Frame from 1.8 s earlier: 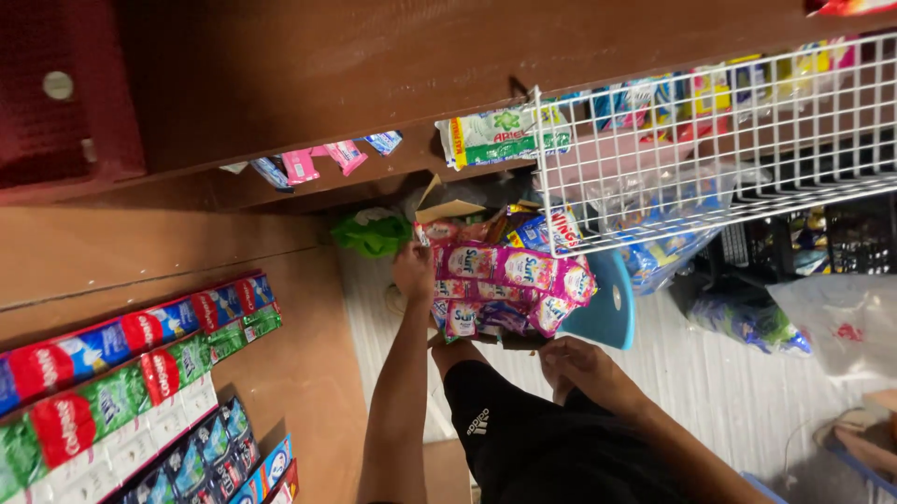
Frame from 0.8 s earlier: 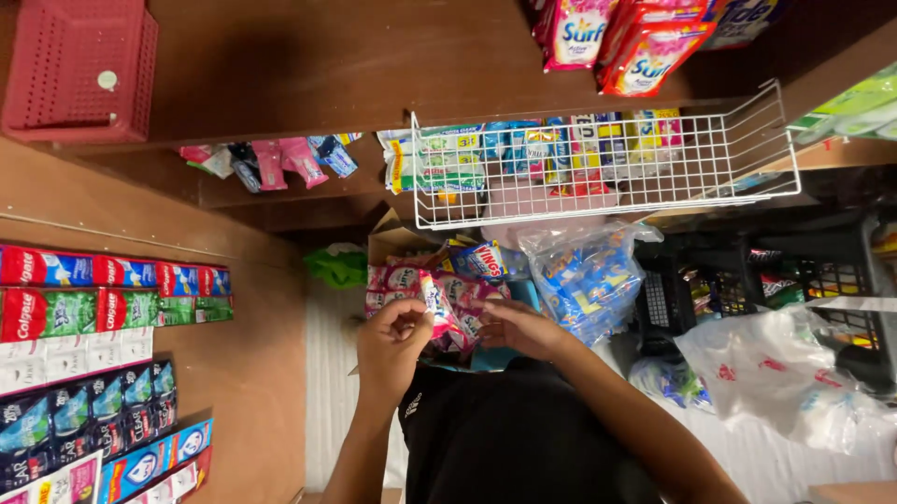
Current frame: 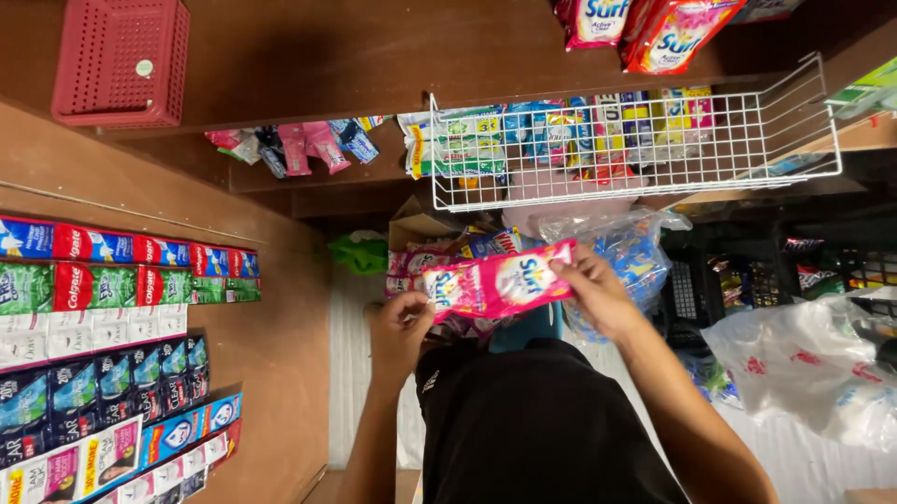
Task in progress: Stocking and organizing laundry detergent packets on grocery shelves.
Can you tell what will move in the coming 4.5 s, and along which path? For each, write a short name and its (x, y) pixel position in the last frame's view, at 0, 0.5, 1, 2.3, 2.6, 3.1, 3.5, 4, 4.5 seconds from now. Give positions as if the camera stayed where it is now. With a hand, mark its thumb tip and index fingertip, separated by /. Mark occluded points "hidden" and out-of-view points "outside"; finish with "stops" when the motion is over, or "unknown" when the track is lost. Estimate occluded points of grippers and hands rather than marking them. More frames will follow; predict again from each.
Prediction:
pink Surf detergent sachet strip: (499, 284) (523, 286) (539, 281) (509, 289) (506, 291) (483, 267) (445, 286) (489, 319) (477, 308)
left hand: (432, 308)/(429, 301) (521, 307)/(505, 259) (525, 325)/(534, 308) (497, 298)/(499, 285) (500, 300)/(493, 285) (507, 284)/(505, 270) (439, 266)/(434, 253) (455, 289)/(474, 279) (448, 277)/(450, 261)
right hand: (554, 266)/(549, 261) (524, 289)/(519, 265) (548, 240)/(535, 232) (537, 294)/(530, 291) (536, 295)/(530, 285) (532, 244)/(530, 232) (492, 325)/(482, 325) (489, 323)/(487, 332) (512, 335)/(506, 337)

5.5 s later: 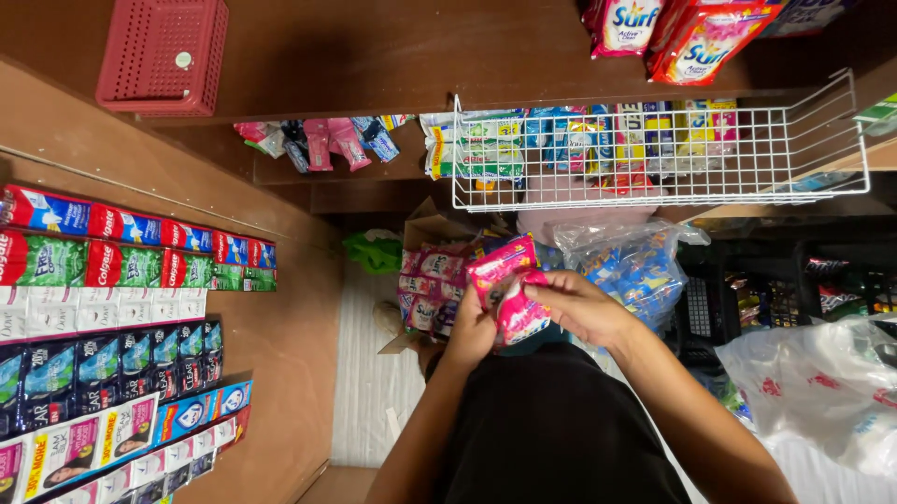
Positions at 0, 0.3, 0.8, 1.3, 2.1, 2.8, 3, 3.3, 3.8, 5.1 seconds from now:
pink Surf detergent sachet strip: (510, 290) (514, 289) (526, 296) (514, 275) (531, 305) (524, 302) (521, 298) (508, 297) (487, 280) (495, 276)
left hand: (516, 295)/(508, 266) (495, 308)/(504, 266) (522, 325)/(517, 273) (503, 289)/(505, 262) (513, 335)/(513, 314) (495, 310)/(486, 285) (498, 299)/(495, 283) (480, 287)/(480, 266) (452, 283)/(459, 262) (492, 275)/(480, 251)
right hand: (530, 292)/(514, 285) (535, 282)/(518, 280) (546, 286)/(531, 283) (543, 312)/(538, 289) (552, 246)/(537, 262) (561, 261)/(554, 273) (556, 279)/(547, 293) (537, 312)/(523, 310) (521, 293)/(506, 290) (527, 288)/(525, 283)

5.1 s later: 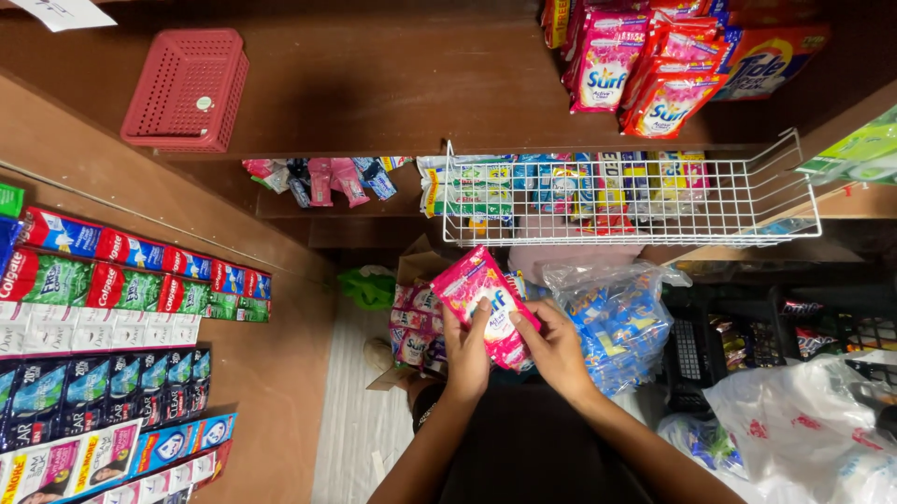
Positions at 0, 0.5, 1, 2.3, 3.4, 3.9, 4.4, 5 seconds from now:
pink Surf detergent sachet strip: (485, 305) (470, 290) (446, 299) (488, 311) (477, 301) (516, 221) (599, 66) (603, 80)
left hand: (482, 303)/(470, 281) (465, 293)/(455, 271) (417, 272)/(406, 256) (481, 318)/(494, 301) (435, 301)/(476, 275) (521, 214)/(508, 196) (623, 69)/(592, 40) (623, 63)/(591, 35)
right hand: (515, 316)/(513, 312) (498, 356)/(497, 316) (519, 362)/(507, 354) (513, 301)/(522, 272) (480, 336)/(497, 277) (531, 260)/(557, 216) (596, 114)/(626, 89) (602, 124)/(621, 113)

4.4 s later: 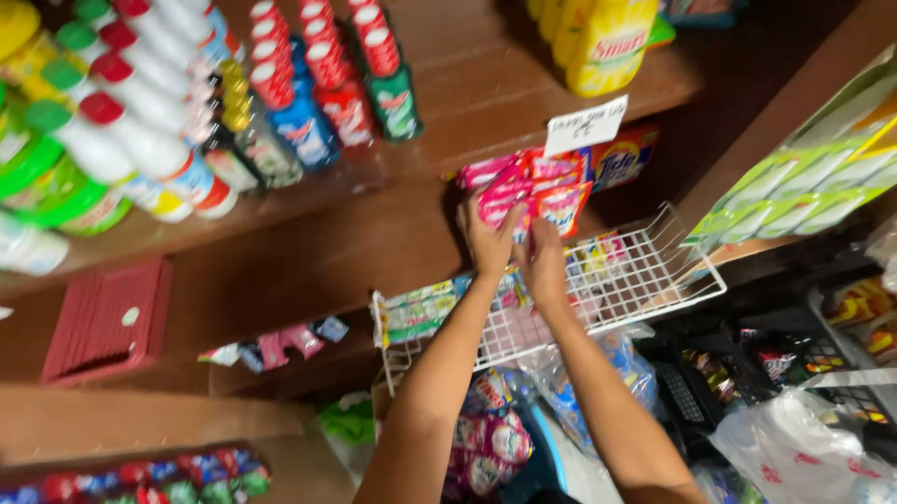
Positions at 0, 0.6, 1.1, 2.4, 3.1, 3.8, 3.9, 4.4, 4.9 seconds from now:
pink Surf detergent sachet strip: (502, 199) (510, 206) (506, 220) (523, 226) (521, 245) stops
left hand: (521, 206)/(486, 188) (519, 198)/(484, 183) (511, 249)/(479, 213) (544, 251)/(481, 210) (519, 256)/(487, 228) (378, 450)/(371, 438) (383, 465)/(385, 461) outside outside
right hand: (512, 244)/(530, 219) (520, 248)/(534, 236) (523, 244)/(534, 241) (556, 225)/(602, 189) (561, 283)/(578, 262) (503, 443)/(503, 444) (501, 443)/(497, 443) (506, 450)/(508, 432) (491, 456)/(496, 419)

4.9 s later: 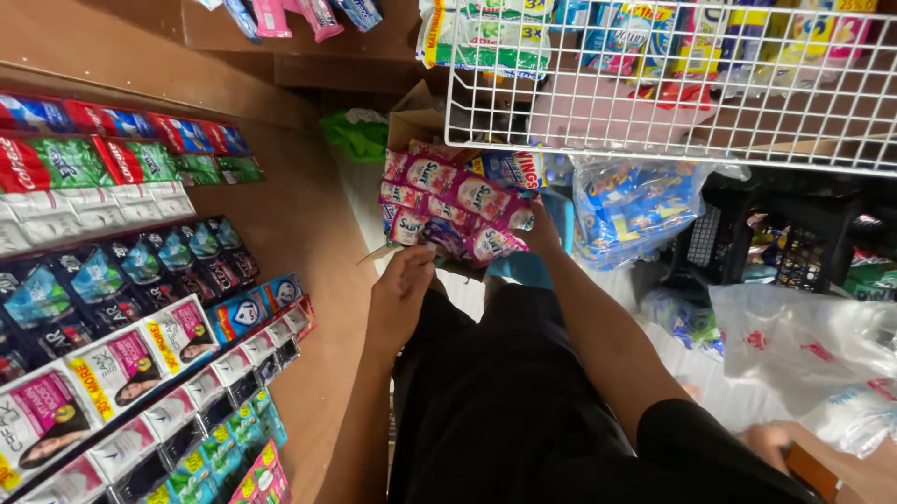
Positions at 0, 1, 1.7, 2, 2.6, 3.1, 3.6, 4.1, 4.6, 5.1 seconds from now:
magenta Surf detergent sachet strip: hidden (502, 230) (538, 364) (556, 349) (519, 306) (565, 314) (536, 269) (471, 275) (432, 294) (468, 327)
left hand: (429, 269)/(427, 252) (455, 275)/(447, 257) (535, 363)/(519, 293) (531, 339)/(515, 313) (503, 353)/(506, 314) (533, 346)/(544, 332) (528, 314)/(551, 289) (375, 236)/(430, 205) (309, 284)/(330, 231) (415, 399)/(423, 338)
right hand: (511, 231)/(532, 199) (498, 233)/(506, 229) (519, 346)/(542, 333) (595, 344)/(551, 278) (566, 280)/(562, 231) (637, 300)/(638, 232) (627, 213)/(581, 164) (524, 311)/(503, 298) (501, 332)/(484, 311) (481, 332)/(467, 306)

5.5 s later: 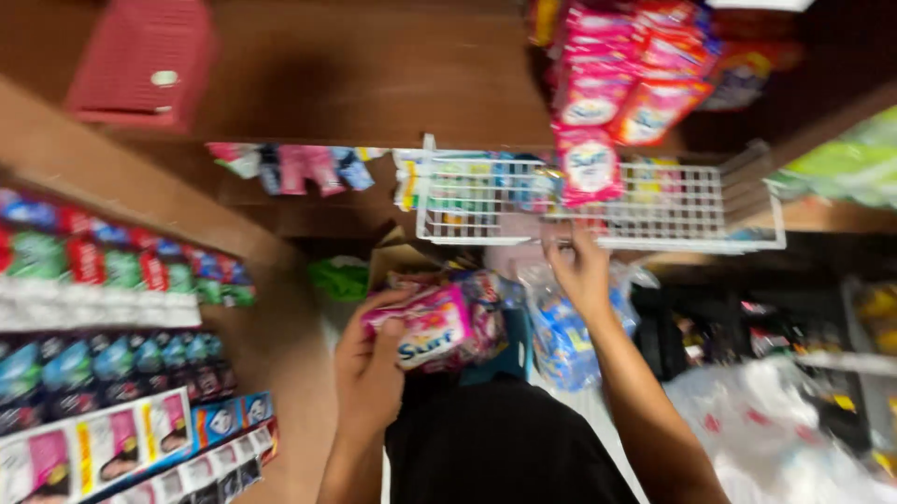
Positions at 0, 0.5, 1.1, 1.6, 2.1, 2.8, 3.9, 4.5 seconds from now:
pink Surf detergent sachet strip: (589, 140) (589, 139) (592, 127) (599, 116) (601, 101) (596, 103) (594, 83) (600, 102)
magenta Surf detergent sachet strip: (423, 329) (438, 327) (425, 321) (427, 317) (427, 314) (467, 283) (458, 295) (489, 237)
left hand: (400, 319)/(408, 294) (412, 312)/(420, 292) (392, 308)/(404, 288) (393, 300)/(406, 282) (398, 301)/(408, 282) (439, 252)/(450, 238) (437, 275)/(445, 262) (460, 195)/(474, 183)
right hand: (548, 248)/(546, 239) (593, 184)/(622, 172) (605, 128)/(602, 126) (600, 115)/(605, 95) (612, 85)/(614, 67) (606, 84)/(628, 74) (562, 107)/(568, 88) (584, 152)/(589, 126)

